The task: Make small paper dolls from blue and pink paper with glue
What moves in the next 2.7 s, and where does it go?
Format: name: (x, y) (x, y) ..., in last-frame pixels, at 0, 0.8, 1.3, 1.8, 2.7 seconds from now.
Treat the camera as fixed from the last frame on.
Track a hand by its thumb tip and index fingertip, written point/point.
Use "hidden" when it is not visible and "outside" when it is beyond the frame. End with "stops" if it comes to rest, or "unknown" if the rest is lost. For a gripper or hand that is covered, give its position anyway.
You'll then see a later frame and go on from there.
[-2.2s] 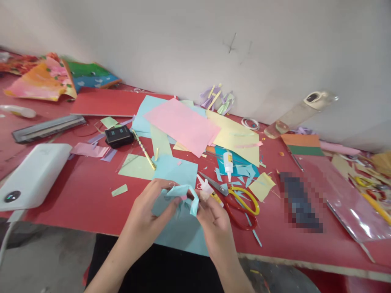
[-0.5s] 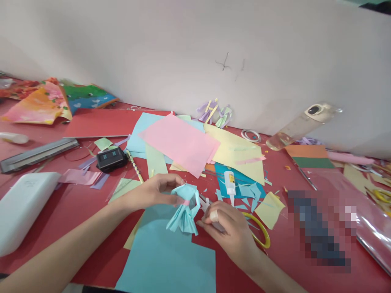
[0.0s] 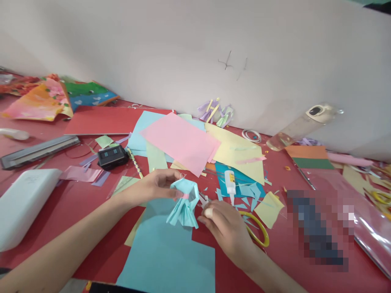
small glue bottle with yellow label: (208, 208) (214, 220) stops
large pink paper sheet: (181, 142) (181, 142) (178, 142) (180, 163) hidden
red and yellow handled scissors: (248, 224) (248, 224) (248, 224) (248, 224) (241, 228)
left hand: (184, 195)/(179, 189) (185, 199)/(183, 191) (183, 207)/(184, 196) (159, 159)/(190, 162) unknown
right hand: (202, 214)/(205, 224) (215, 170)/(217, 174) (212, 161)/(207, 164) (211, 190)/(198, 183) (246, 236)/(245, 240)

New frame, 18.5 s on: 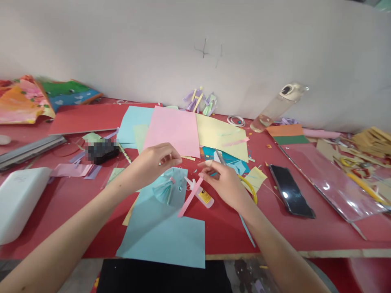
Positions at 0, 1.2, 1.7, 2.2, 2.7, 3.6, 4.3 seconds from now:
narrow pink paper strip: (192, 195) (189, 156) (196, 155) (210, 156) (208, 157) (196, 160) (193, 156)
left hand: (178, 160)/(177, 165) (170, 152)/(177, 146) (173, 153)/(174, 149) (176, 163)/(180, 163) (176, 164)/(179, 163) (177, 167)/(181, 169) (181, 169)/(182, 168)
right hand: (201, 172)/(199, 167) (210, 164)/(209, 159) (205, 159)/(211, 147) (207, 156)/(206, 158) (204, 156)/(204, 159) (194, 160)/(195, 159) (189, 159)/(195, 158)

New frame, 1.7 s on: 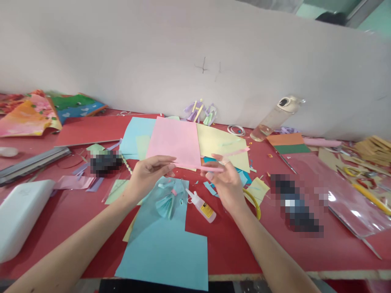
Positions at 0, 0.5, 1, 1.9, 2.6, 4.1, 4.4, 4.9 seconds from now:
narrow pink paper strip: (197, 168) (211, 169) (209, 169) (198, 173) (194, 168) (187, 173) stops
left hand: (175, 166)/(176, 161) (178, 176)/(181, 174) (177, 176)/(180, 175) (179, 180)/(182, 181) (182, 182)/(183, 180) (181, 179)/(180, 175) stops
right hand: (206, 172)/(212, 159) (209, 169)/(207, 170) (205, 169)/(205, 171) (196, 173)/(196, 172) (191, 172)/(196, 170) (183, 178)/(182, 172) (185, 175)/(183, 171) (183, 178)/(182, 172)

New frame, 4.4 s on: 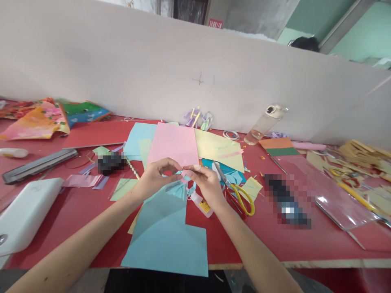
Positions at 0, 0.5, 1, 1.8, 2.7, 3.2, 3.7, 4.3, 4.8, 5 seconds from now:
narrow pink paper strip: (186, 170) (187, 170) (185, 171) (187, 165) (186, 161) (188, 163) (184, 169) (182, 174) stops
left hand: (183, 176)/(180, 170) (183, 177)/(181, 171) (182, 177)/(181, 169) (182, 170)/(181, 165) (181, 172)/(185, 164) (180, 173)/(190, 166) (182, 174)/(189, 168) (181, 172)/(189, 170) stops

